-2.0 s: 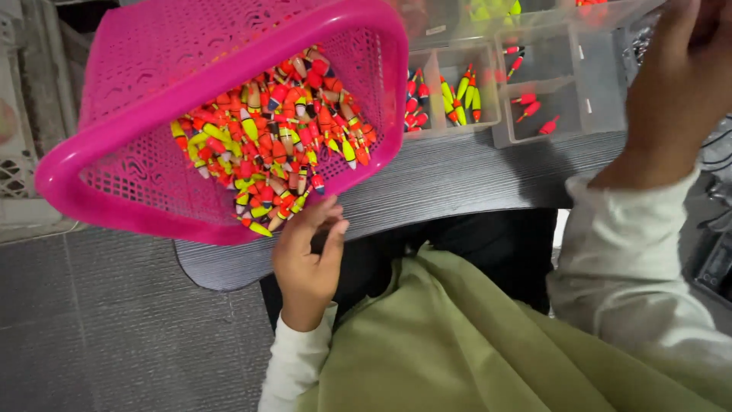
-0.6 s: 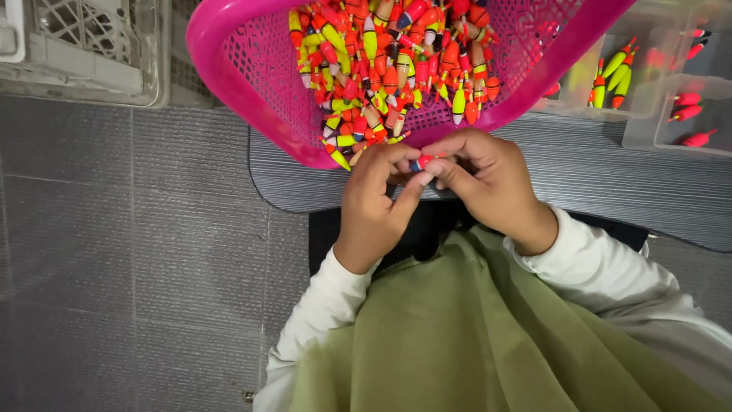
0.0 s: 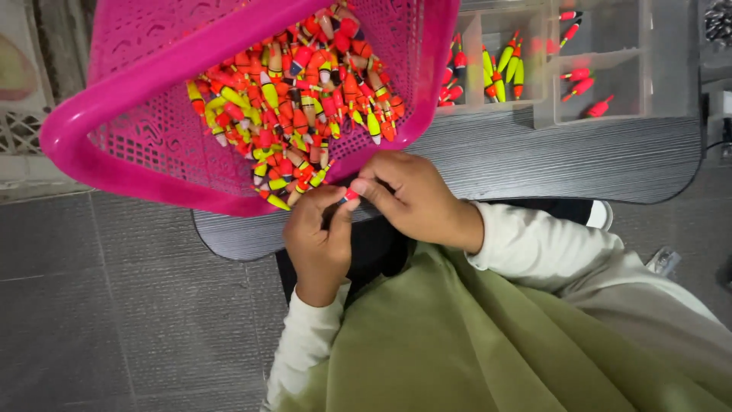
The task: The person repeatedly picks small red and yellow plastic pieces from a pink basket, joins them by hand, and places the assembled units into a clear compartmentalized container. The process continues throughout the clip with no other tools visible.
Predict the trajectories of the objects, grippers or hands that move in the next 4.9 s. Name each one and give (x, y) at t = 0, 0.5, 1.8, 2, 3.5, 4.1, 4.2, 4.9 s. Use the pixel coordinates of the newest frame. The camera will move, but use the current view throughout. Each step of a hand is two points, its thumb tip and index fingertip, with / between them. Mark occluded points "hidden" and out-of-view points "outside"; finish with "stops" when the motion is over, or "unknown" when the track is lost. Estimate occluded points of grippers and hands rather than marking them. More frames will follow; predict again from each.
red float with navy tip: (350, 195) (428, 155) hidden hidden hidden hidden hidden hidden
plump yellow float: (374, 126) (374, 126) (361, 186) (359, 186) hidden hidden hidden hidden
yellow float with white tip: hidden hidden hidden hidden (318, 212) (318, 212) (318, 212) (350, 213)
left hand: (353, 198)/(344, 192) (365, 201)/(347, 183) (349, 197)/(343, 172) (350, 197)/(345, 174) (370, 215)/(368, 212) (373, 245)/(365, 252) (371, 243)/(365, 250) (360, 219)/(353, 202)
right hand: (356, 179)/(362, 189) (439, 158)/(443, 158) (367, 199)/(356, 176) (365, 182)/(358, 172) outside (369, 193)/(346, 183) (368, 200)/(356, 179) (376, 201)/(376, 193)

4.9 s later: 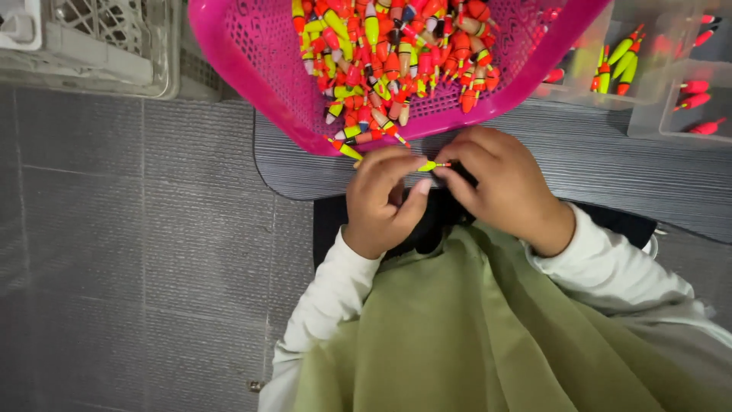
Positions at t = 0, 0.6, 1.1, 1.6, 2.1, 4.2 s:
yellow float with white tip: (429, 166) (447, 167) (476, 169) outside hidden hidden
left hand: (425, 180)/(424, 160) (438, 174)/(445, 153) (441, 176)/(452, 160) (443, 191)/(446, 186) (359, 184)/(352, 179) (472, 169)/(474, 151)
right hand: (441, 168)/(442, 160) (459, 163)/(458, 165) (473, 162)/(468, 169) outside (399, 183)/(394, 165) unknown

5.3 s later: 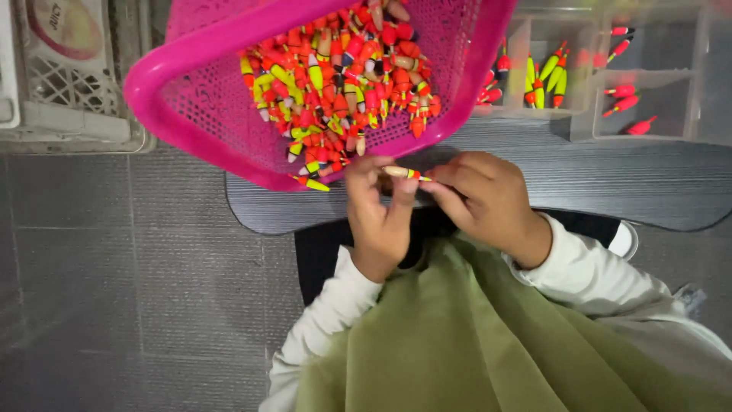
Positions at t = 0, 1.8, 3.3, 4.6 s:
yellow float with orange top: (313, 184) (313, 184) (426, 174) (563, 60)
left hand: (405, 177)/(388, 167) (414, 213)/(415, 216) (415, 182)/(417, 171) (421, 190)/(420, 188)
right hand: (427, 181)/(427, 176) (531, 82)/(519, 108) (439, 178)/(436, 163) (562, 113)/(560, 119)

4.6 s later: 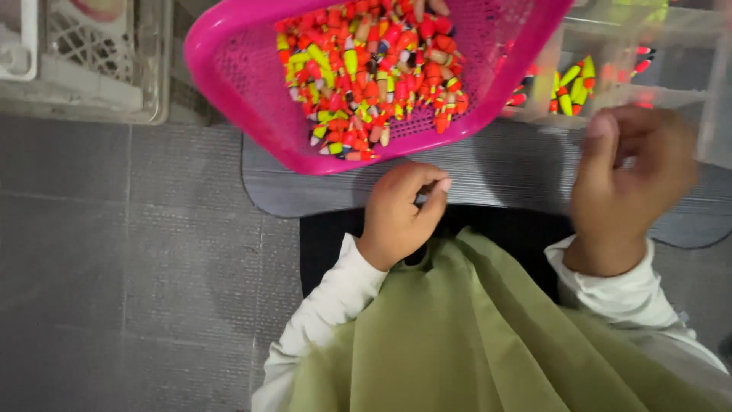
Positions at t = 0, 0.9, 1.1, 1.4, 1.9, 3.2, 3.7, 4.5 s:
slim orange float: hidden hidden (421, 125) (435, 165) (444, 170) hidden hidden hidden
round orange float: hidden hidden hidden (398, 137) (398, 137) (398, 137) (399, 137) (438, 177)
left hand: (445, 183)/(444, 181) (437, 192)/(437, 188) (432, 179)/(409, 151) (431, 169)/(433, 165) (438, 176)/(446, 171) (448, 213)/(426, 219) (439, 219)/(418, 233) (446, 185)/(445, 168)
right hand: (595, 116)/(592, 123) (401, 117)/(398, 110) (431, 135)/(426, 117) (447, 167)/(440, 153) (462, 162)/(455, 172) (418, 145)/(419, 132) (405, 151)/(414, 145) (453, 168)/(458, 173)

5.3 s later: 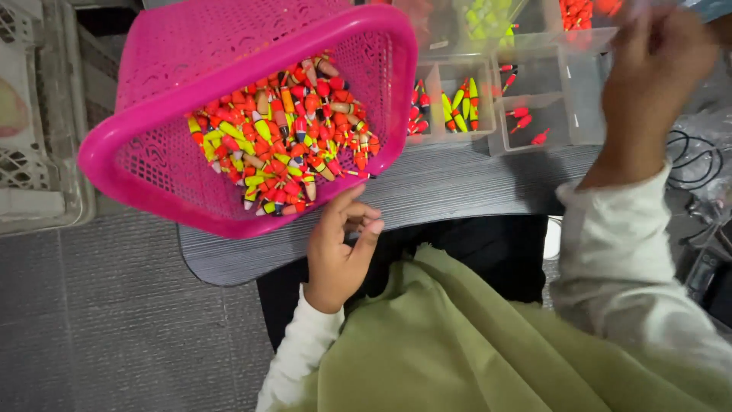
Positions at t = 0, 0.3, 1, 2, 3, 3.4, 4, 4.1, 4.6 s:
thin red and black float: (361, 174) (361, 174) (364, 194) (455, 142) (516, 67) stops
round red float with green tip: hidden hidden hidden hidden (339, 167) (369, 207) (368, 214) (368, 215) (544, 120)
left hand: (376, 222)/(361, 188) (377, 229)/(372, 237) (360, 214)/(345, 189) (373, 225)/(363, 201) (374, 225)/(368, 229) (368, 211)/(365, 196) (371, 212)/(369, 200) (371, 213)/(372, 201) (378, 219)/(371, 197)
right hand: (636, 16)/(629, 51) (527, 71)/(523, 77) (367, 196)/(368, 187) (478, 144)/(475, 150) (343, 178)/(350, 172) (381, 207)/(378, 200) (381, 207)/(379, 203) (381, 207)/(380, 204) (552, 136)/(553, 138)

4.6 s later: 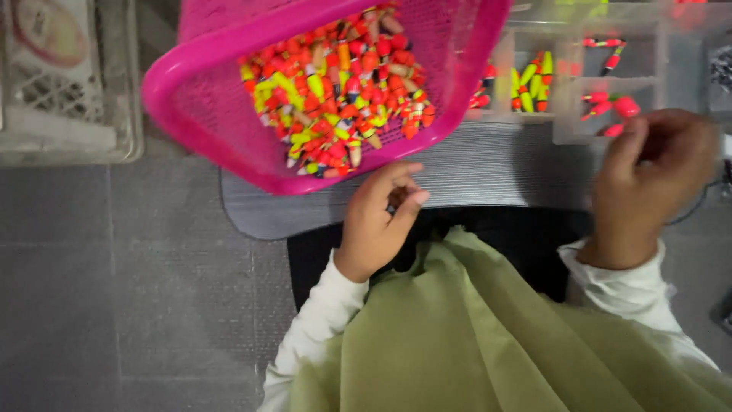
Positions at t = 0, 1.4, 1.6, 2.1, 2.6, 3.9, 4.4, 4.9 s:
round red float with green tip: (626, 108) (597, 100) stops
tan float with yellow band: (372, 137) (393, 177) (394, 176) (402, 177) hidden hidden hidden hidden
tan float with yellow band: hidden hidden hidden hidden hidden (369, 145) (378, 167) (387, 177)
left hand: (423, 193)/(419, 168) (397, 182)/(396, 169) (400, 179)/(400, 169) (420, 182)/(411, 171) outside (349, 186)/(352, 173) (349, 181)/(359, 164) (358, 181)/(364, 165)
right hand: (637, 125)/(638, 128) (414, 173)/(409, 163) (414, 164)/(414, 165) (426, 158)/(417, 154) (436, 164)/(421, 152) (366, 155)/(378, 141) (384, 170)/(385, 158) (389, 183)/(388, 169)

